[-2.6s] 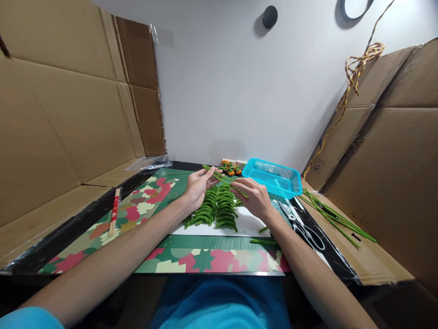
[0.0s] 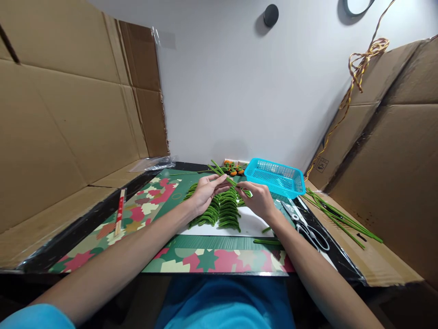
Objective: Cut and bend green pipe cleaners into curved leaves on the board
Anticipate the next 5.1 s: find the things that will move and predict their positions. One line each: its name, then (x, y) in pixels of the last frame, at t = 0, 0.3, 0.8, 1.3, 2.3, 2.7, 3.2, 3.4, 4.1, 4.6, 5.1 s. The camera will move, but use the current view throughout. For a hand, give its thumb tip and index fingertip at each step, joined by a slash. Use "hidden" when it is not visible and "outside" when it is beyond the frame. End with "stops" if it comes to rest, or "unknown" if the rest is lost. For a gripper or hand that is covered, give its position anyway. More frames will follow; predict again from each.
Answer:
left hand: (228, 175)/(227, 177) (230, 174)/(227, 180) (231, 174)/(227, 177) (228, 174)/(225, 177) (210, 163)/(211, 165) (217, 165)/(222, 169) (229, 174)/(231, 178) (231, 176)/(230, 180) (230, 177)/(231, 181) (230, 177)/(231, 181) (233, 183)/(231, 181)
right hand: (237, 188)/(234, 188) (238, 187)/(234, 191) (238, 189)/(236, 196) (237, 190)/(235, 197) (235, 193)/(235, 198) (235, 190)/(232, 190) (238, 189)/(235, 194) (238, 190)/(236, 195) (241, 189)/(236, 196) (241, 189)/(236, 194) (233, 194)/(230, 193)

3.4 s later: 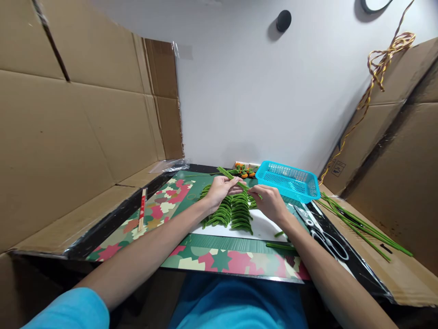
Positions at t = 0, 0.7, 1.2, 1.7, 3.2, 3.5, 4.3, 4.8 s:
green pipe cleaner bunch: (240, 184) (241, 185) (241, 184) (241, 188) (250, 180) (250, 183) stops
left hand: (243, 177)/(243, 181) (243, 178)/(243, 182) (243, 178)/(244, 182) (245, 184)/(243, 182) (243, 178)/(250, 179) (247, 184)/(248, 183) (250, 184)/(247, 182) (251, 183)/(246, 186)
right hand: (251, 191)/(248, 195) (253, 191)/(248, 197) (254, 190)/(248, 195) (246, 195)/(243, 194) (253, 182)/(254, 183) (252, 183)/(253, 185) (251, 184)/(251, 187) (251, 184)/(250, 187)

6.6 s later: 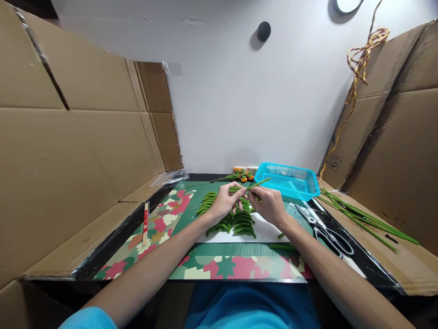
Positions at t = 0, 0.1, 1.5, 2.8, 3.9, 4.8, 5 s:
green pipe cleaner bunch: (248, 189) (247, 190) (251, 198) (247, 191) (250, 188) (249, 193) (250, 192)
left hand: (250, 189)/(245, 192) (251, 189)/(245, 192) (255, 201)/(248, 204) (250, 191)/(245, 192) (251, 191)/(247, 193) (249, 195)/(248, 197) (247, 198)/(249, 200)
right hand: (249, 192)/(249, 199) (249, 193)/(249, 200) (250, 206)/(254, 211) (252, 193)/(246, 192) (254, 188)/(251, 191) (253, 195)/(247, 198) (250, 192)/(249, 200)

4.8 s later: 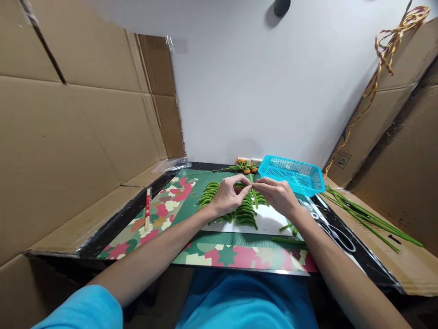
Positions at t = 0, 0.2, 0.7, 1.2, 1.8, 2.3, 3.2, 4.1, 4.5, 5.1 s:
green pipe cleaner bunch: (253, 185) (253, 184) (253, 182) (259, 179) (261, 178) (261, 179) (261, 174) (252, 182) (255, 185) (257, 184)
left hand: (252, 186)/(251, 188) (250, 189)/(252, 191) (255, 184)/(252, 186) (250, 176)/(243, 183) (250, 178)/(245, 184) (252, 179)/(244, 185) (256, 183)/(251, 183) (253, 181)/(247, 183) (257, 186)/(252, 189) (262, 190)/(254, 192)
right hand: (256, 186)/(249, 189) (254, 183)/(252, 191) (251, 180)/(258, 192) (256, 177)/(263, 187) (259, 172)/(264, 185) (255, 176)/(262, 188) (264, 171)/(262, 173) (247, 188)/(250, 195) (246, 193)/(252, 201) (253, 184)/(264, 198)

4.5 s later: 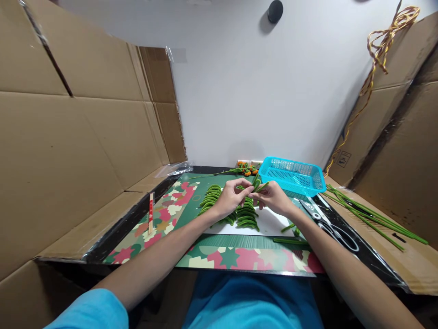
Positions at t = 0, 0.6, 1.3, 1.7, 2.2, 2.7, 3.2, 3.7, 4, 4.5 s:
green pipe cleaner bunch: (256, 186) (257, 186) (262, 189) (261, 190) (260, 189) (262, 190) (259, 188) (257, 186) (257, 186) (247, 178)
left hand: (257, 188)/(253, 191) (262, 191)/(255, 194) (263, 193)/(259, 196) (266, 197)/(257, 202) (265, 195)/(259, 203) (266, 195)/(265, 211) (264, 191)/(261, 210) (261, 187)/(257, 193) (262, 189)/(255, 188) (252, 180)/(246, 180)
right hand: (247, 195)/(253, 202) (253, 186)/(266, 199) (261, 178)/(273, 198) (261, 177)/(271, 198) (259, 179)/(266, 198) (263, 176)/(274, 195) (266, 176)/(265, 196) (261, 176)/(268, 197) (259, 177)/(265, 199) (258, 176)/(259, 187)

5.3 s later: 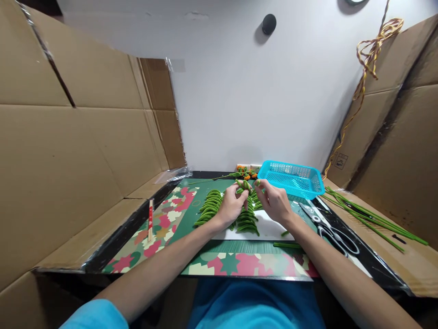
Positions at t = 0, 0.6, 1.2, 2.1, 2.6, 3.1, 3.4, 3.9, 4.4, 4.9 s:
right hand: (256, 188)/(254, 188) (255, 184)/(257, 177) (255, 183)/(257, 179) (252, 186)/(253, 183) (252, 186)/(251, 184) (253, 186)/(252, 184) (253, 186)/(254, 183) (252, 186)/(253, 184) stops

